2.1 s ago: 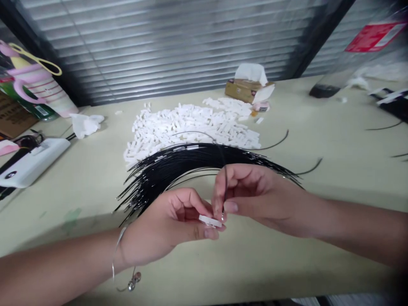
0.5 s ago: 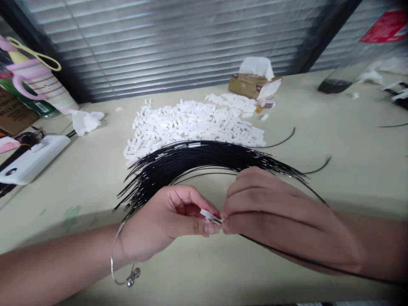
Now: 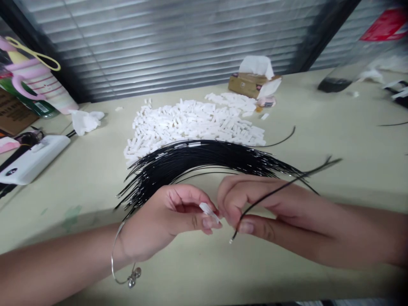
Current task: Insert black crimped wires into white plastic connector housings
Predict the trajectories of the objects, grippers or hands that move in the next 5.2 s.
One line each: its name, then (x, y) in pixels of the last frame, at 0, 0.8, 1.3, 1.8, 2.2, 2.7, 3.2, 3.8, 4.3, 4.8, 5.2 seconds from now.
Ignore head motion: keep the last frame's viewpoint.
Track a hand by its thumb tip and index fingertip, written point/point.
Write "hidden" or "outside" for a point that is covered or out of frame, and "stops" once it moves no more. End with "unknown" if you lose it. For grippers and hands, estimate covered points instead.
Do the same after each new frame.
white plastic connector housing: (210, 212) (214, 218) (214, 220) (213, 218) (214, 219) (214, 221) (212, 220) (214, 221) (217, 218) (216, 224) (212, 190)
black crimped wire: (325, 165) (352, 172) (351, 181) (362, 196) (366, 195) (359, 192) (336, 185) (338, 189) (340, 190) (330, 168) (308, 159)
left hand: (223, 227)/(218, 218) (225, 230)/(224, 220) (225, 230)/(226, 225) (225, 227)/(222, 222) (223, 229)/(218, 223) (224, 233)/(217, 222) (225, 231)/(216, 228) (225, 231)/(213, 225) (224, 227)/(222, 221) (217, 230)/(200, 232) (215, 227)/(204, 191)
right hand: (233, 224)/(242, 243) (225, 202)/(230, 208) (228, 199)/(229, 214) (230, 203)/(227, 216) (223, 201)/(227, 212) (219, 204)/(226, 214) (215, 204)/(223, 216) (214, 207)/(223, 219) (215, 204)/(223, 213) (223, 199)/(231, 207) (216, 196)/(217, 196)

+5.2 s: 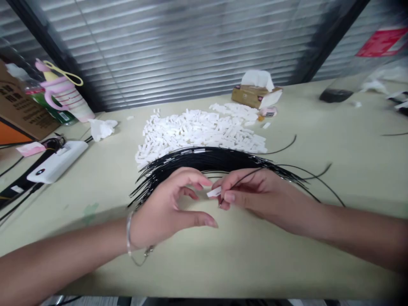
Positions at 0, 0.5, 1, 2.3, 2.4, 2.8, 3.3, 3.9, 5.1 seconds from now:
white plastic connector housing: (214, 192) (213, 193) (212, 193) (211, 194) (210, 194) (201, 202) (202, 199) (212, 218) (210, 217)
black crimped wire: (293, 167) (267, 167) (248, 168) (253, 163) (252, 163) (271, 186) (298, 159) (312, 182) (306, 183)
left hand: (216, 222)/(207, 192) (25, 272)/(103, 267) (78, 264)/(115, 243) (127, 161)/(153, 179) (127, 160)/(155, 180) (209, 213)/(206, 201) (209, 204)/(209, 203) (224, 228)/(220, 219) (223, 225)/(216, 222)

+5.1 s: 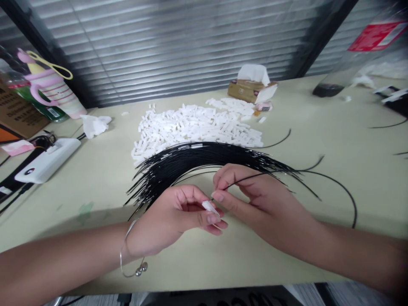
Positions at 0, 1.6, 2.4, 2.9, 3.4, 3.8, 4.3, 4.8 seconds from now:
white plastic connector housing: (210, 209) (207, 209) (207, 195) (214, 213) (217, 218) (216, 218) stops
black crimped wire: (306, 172) (299, 178) (303, 180) (308, 248) (288, 251) (287, 246) (266, 251) (269, 256)
black crimped wire: hidden hidden (231, 167) (231, 157) (226, 158) (236, 159) (235, 161) (232, 159)
left hand: (223, 217)/(217, 214) (219, 214)/(211, 215) (217, 198)/(206, 198) (224, 221)/(218, 213) (225, 228)/(224, 219) (225, 229)/(223, 220) (225, 232)/(219, 225) (227, 235)/(218, 226)
right hand: (215, 190)/(220, 200) (203, 200)/(216, 214) (283, 174)/(293, 182) (225, 176)/(230, 174) (216, 197)/(215, 201) (219, 201)/(225, 216) (221, 206)/(210, 214) (221, 213)/(219, 219)

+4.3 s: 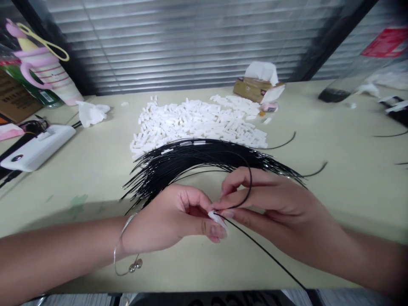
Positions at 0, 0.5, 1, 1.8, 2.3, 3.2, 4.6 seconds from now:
black crimped wire: (274, 258) (277, 263) (274, 261) (283, 270) (284, 268) (286, 271) (295, 255)
black crimped wire: hidden hidden hidden hidden (216, 166) (224, 166) (231, 169)
left hand: (229, 234)/(223, 227) (231, 237)/(221, 228) (232, 243)/(221, 234) (232, 240)/(222, 230) (229, 238)/(218, 225) (228, 234)/(224, 223) (230, 237)/(222, 228)
right hand: (227, 207)/(215, 215) (226, 214)/(223, 221) (224, 214)/(228, 221) (240, 159)/(235, 164) (250, 179)/(264, 184) (241, 196)/(235, 200) (240, 212)/(234, 216)

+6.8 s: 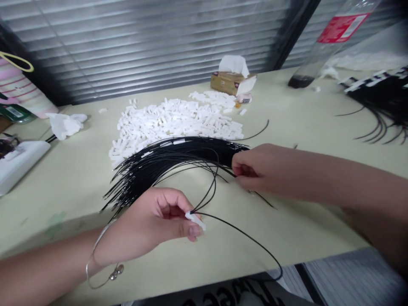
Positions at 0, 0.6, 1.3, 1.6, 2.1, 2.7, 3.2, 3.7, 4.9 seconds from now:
white plastic connector housing: (196, 220) (195, 220) (196, 216) (195, 215) (194, 214) (193, 213) stops
black crimped wire: (261, 246) (256, 245) (252, 249) (246, 242) (255, 242) (252, 242) (256, 232) (262, 234) (254, 243)
black crimped wire: (216, 154) (214, 155) (212, 149) (210, 148) (207, 147) (207, 146) (206, 145) (208, 144) (202, 144)
black crimped wire: (211, 169) (210, 167) (215, 163) (214, 161) (214, 160) (208, 161) (210, 159) (212, 156) (210, 154)
black crimped wire: hidden (200, 163) (196, 154) (199, 152) (202, 152) (201, 150) (197, 153) (199, 150) (194, 147)
black crimped wire: hidden hidden hidden hidden hidden hidden hidden (205, 174) (204, 165)
left hand: (204, 229)/(195, 225) (203, 230)/(196, 225) (203, 227)/(198, 220) (202, 226)/(198, 220) (203, 223)/(197, 218) (207, 229)/(192, 220) (202, 217)/(189, 216) (201, 215)/(190, 214) (198, 221)/(191, 211)

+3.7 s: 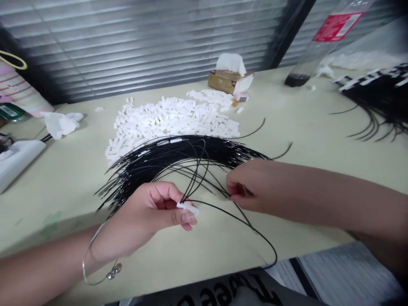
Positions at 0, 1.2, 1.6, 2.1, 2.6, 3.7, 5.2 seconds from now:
white plastic connector housing: (188, 208) (186, 209) (186, 208) (184, 205) (184, 200) stops
black crimped wire: (255, 230) (246, 239) (249, 239) (249, 233) (252, 222) (251, 228) (251, 223)
black crimped wire: (203, 143) (197, 142) (198, 142) (200, 143) (198, 142) (196, 134) (195, 138)
black crimped wire: (207, 155) (204, 152) (209, 155) (207, 157) (203, 149) (202, 152) (202, 145)
black crimped wire: (194, 149) (189, 146) (190, 146) (191, 146) (188, 143) stops
black crimped wire: (201, 173) (198, 164) (198, 163) (185, 173) (187, 166) (186, 133) (193, 150)
black crimped wire: hidden hidden hidden hidden (188, 173) (209, 134) (216, 143)
left hand: (196, 213)/(185, 212) (193, 219)/(187, 209) (193, 219)/(183, 210) (191, 213)/(182, 210) (191, 205)/(181, 202) stops
right hand: (234, 192)/(246, 199) (195, 197)/(207, 188) (194, 197)/(206, 196) (190, 201)/(199, 203) (206, 189)/(219, 188) (211, 156)/(205, 145) (195, 200)/(199, 190)

